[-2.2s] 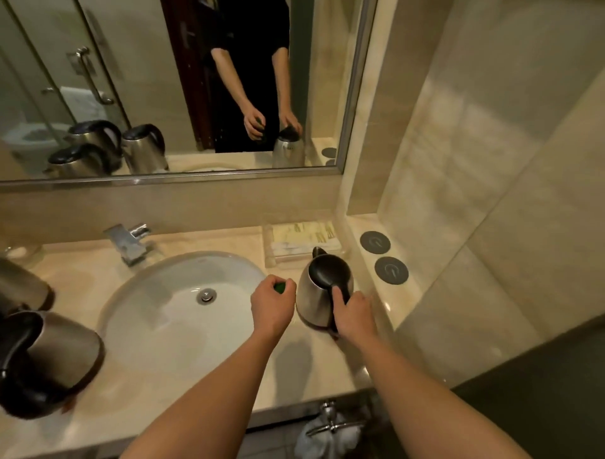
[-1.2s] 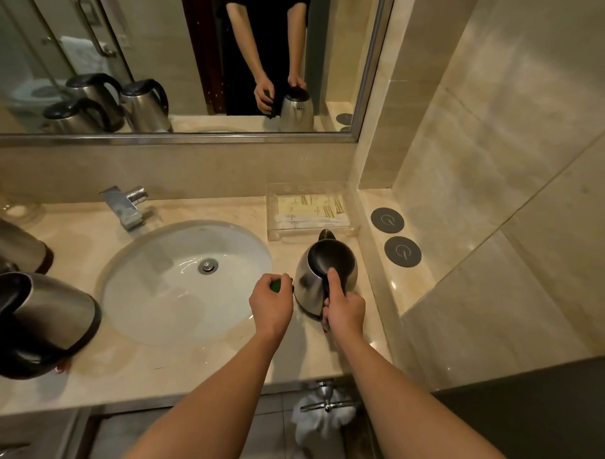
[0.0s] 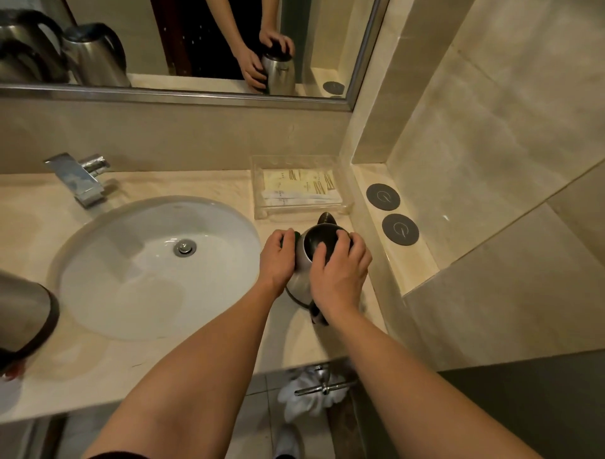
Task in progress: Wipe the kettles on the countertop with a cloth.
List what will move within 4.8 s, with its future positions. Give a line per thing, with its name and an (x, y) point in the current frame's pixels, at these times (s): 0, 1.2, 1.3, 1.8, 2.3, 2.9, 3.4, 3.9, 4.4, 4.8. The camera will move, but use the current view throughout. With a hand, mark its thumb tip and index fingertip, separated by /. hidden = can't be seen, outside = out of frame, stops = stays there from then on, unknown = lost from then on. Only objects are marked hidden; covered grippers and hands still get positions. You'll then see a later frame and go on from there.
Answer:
green scouring cloth: (291, 246) (287, 263) (287, 267) (301, 236) (294, 278) (302, 235) (292, 274) (310, 229) (290, 262) (300, 278)
left hand: (289, 229)/(298, 239) (287, 248)/(290, 258) (289, 257)/(292, 261) (295, 226)/(307, 230) (284, 270)/(292, 272) (298, 222)/(308, 232) (282, 263)/(290, 273) (310, 217)/(312, 230) (281, 247)/(286, 262) (298, 271)/(302, 272)

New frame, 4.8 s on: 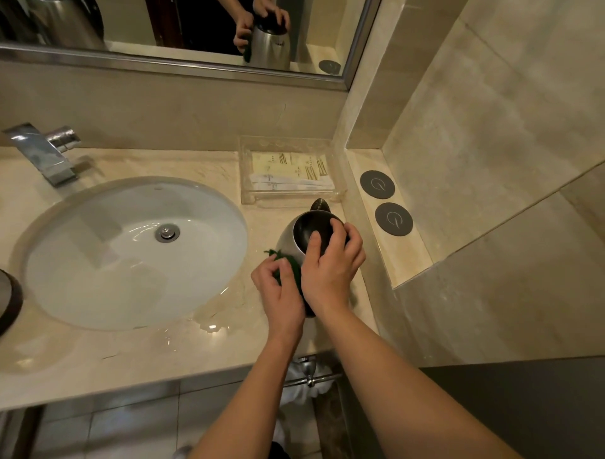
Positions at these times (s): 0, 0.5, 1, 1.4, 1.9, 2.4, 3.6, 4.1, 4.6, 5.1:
steel kettle with black lid and handle: (310, 249) (312, 250) (312, 249) (319, 256) (321, 257) (321, 256) (299, 248) (297, 243) stops
green scouring cloth: (286, 268) (283, 233) (283, 258) (331, 217) (324, 217) (327, 227) (332, 227) (319, 259) (328, 231) (316, 265)
left hand: (285, 261)/(289, 261) (275, 215)/(281, 228) (272, 248)/(280, 254) (335, 217)/(338, 225) (332, 217)/(337, 212) (316, 204)/(330, 198) (315, 209)/(307, 200) stops
right hand: (316, 234)/(332, 220) (317, 234)/(332, 220) (317, 235)/(332, 220) (343, 243)/(339, 224) (324, 245)/(333, 210) (316, 235)/(326, 212) (333, 226)/(333, 216) (331, 253)/(323, 251) (334, 231)/(328, 230) (326, 262)/(319, 260)

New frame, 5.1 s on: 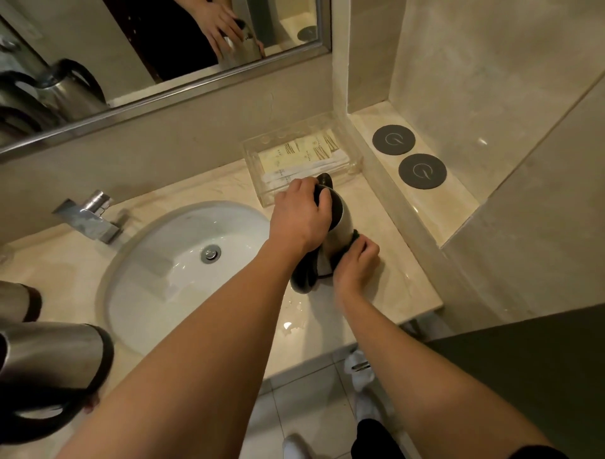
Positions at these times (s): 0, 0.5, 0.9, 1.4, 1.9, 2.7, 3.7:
green scouring cloth: (351, 246) (346, 204) (351, 236) (348, 209) (351, 226) (341, 200) (358, 270)
right hand: (360, 240)/(353, 240) (352, 198)/(346, 197) (358, 219)/(349, 217) (348, 208)/(345, 204) (349, 203)/(338, 203) (345, 192)/(340, 193) (359, 269)/(366, 267)

